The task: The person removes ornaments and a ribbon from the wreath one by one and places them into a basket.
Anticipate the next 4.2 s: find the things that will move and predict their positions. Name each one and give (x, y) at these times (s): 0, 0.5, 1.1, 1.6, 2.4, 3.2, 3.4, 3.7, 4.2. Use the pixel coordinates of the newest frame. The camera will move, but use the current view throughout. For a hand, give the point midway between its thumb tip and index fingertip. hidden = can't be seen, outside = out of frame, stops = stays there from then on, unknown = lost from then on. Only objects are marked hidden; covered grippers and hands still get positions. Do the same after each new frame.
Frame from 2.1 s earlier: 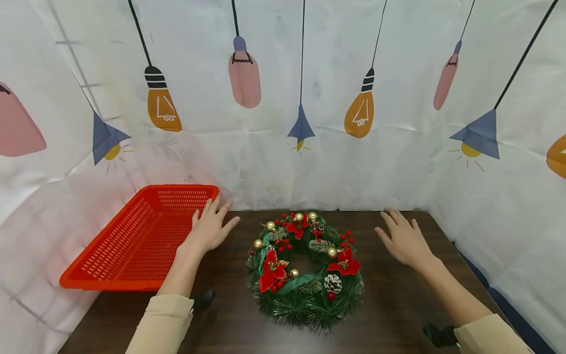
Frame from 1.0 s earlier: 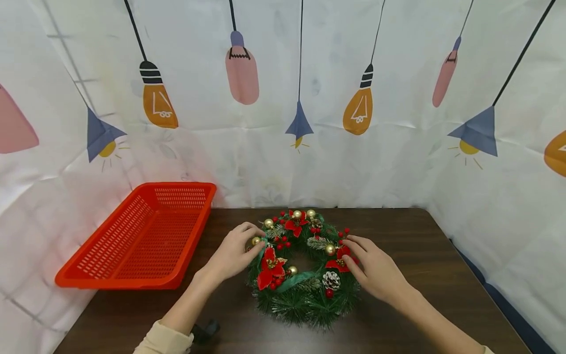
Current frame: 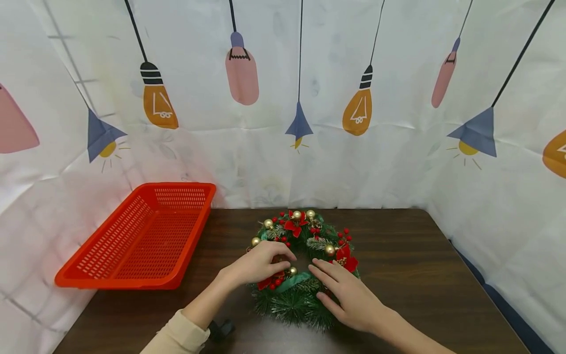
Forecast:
small gold ball ornament: (293, 270) (293, 270) (294, 272) (293, 268) (289, 262) (280, 266) (280, 268) (283, 269) (288, 264)
right hand: (304, 285) (303, 296) unknown

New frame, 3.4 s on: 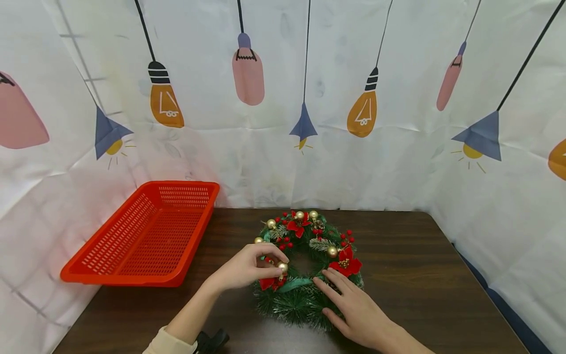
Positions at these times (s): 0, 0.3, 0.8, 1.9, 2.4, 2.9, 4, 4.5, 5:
small gold ball ornament: (283, 267) (286, 269) (291, 264) (269, 249) (255, 240) (242, 233) (215, 223) (204, 226) (191, 226)
left hand: (277, 270) (279, 272) (284, 267) (262, 250) (246, 242) (232, 235) (204, 223) (192, 225) (179, 225)
right hand: (310, 298) (310, 298) (309, 296) (319, 282) stops

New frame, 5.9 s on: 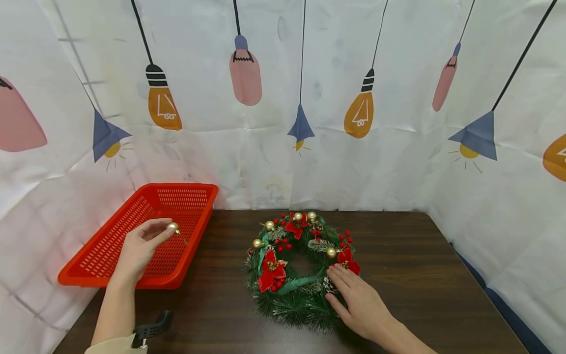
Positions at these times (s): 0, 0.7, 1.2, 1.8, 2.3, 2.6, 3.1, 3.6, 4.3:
small gold ball ornament: (173, 227) (130, 259) stops
left hand: (159, 227) (150, 230) (161, 226) (181, 224) (203, 226) (214, 229) (229, 233) (243, 241) (249, 245)

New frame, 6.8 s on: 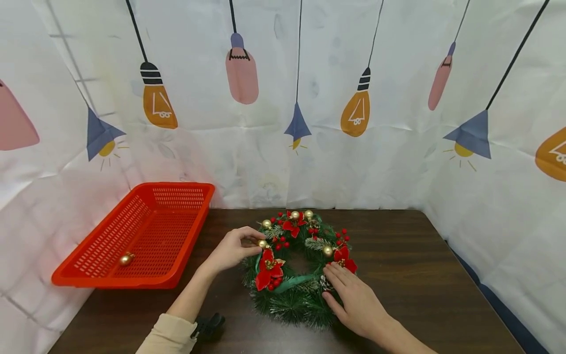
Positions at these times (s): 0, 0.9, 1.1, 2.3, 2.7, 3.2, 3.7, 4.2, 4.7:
small gold ball ornament: (263, 244) (268, 240) (270, 242) (275, 246) (276, 245) (273, 241) (268, 239) (270, 245) (273, 249)
left hand: (254, 246) (261, 243) (262, 244) (268, 248) (269, 248) (267, 243) (261, 242) (263, 247) (266, 252)

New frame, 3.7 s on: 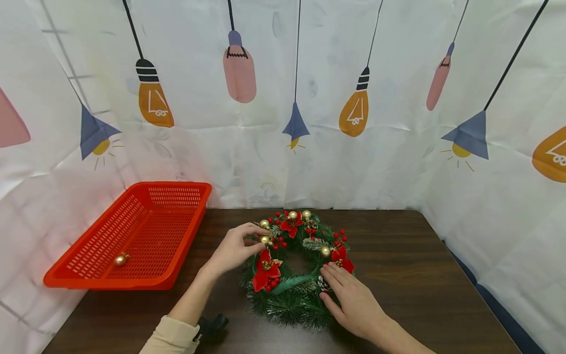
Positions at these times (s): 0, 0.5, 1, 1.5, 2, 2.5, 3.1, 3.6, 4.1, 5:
small gold ball ornament: (265, 240) (267, 246) (271, 250) (275, 246) (271, 242) (261, 241) (251, 241) (237, 236) (222, 231) (198, 227)
left hand: (258, 242) (260, 248) (264, 253) (268, 250) (263, 245) (252, 244) (243, 244) (228, 238) (212, 233) (187, 229)

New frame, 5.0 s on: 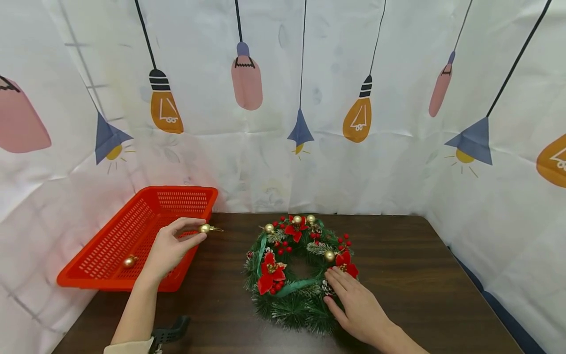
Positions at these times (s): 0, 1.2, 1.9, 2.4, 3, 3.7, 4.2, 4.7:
small gold ball ornament: (205, 229) (175, 233) (166, 235) (164, 240) (171, 252) stops
left hand: (194, 230) (164, 233) (153, 237) (153, 240) (161, 236) (194, 228) (216, 228) (233, 230)

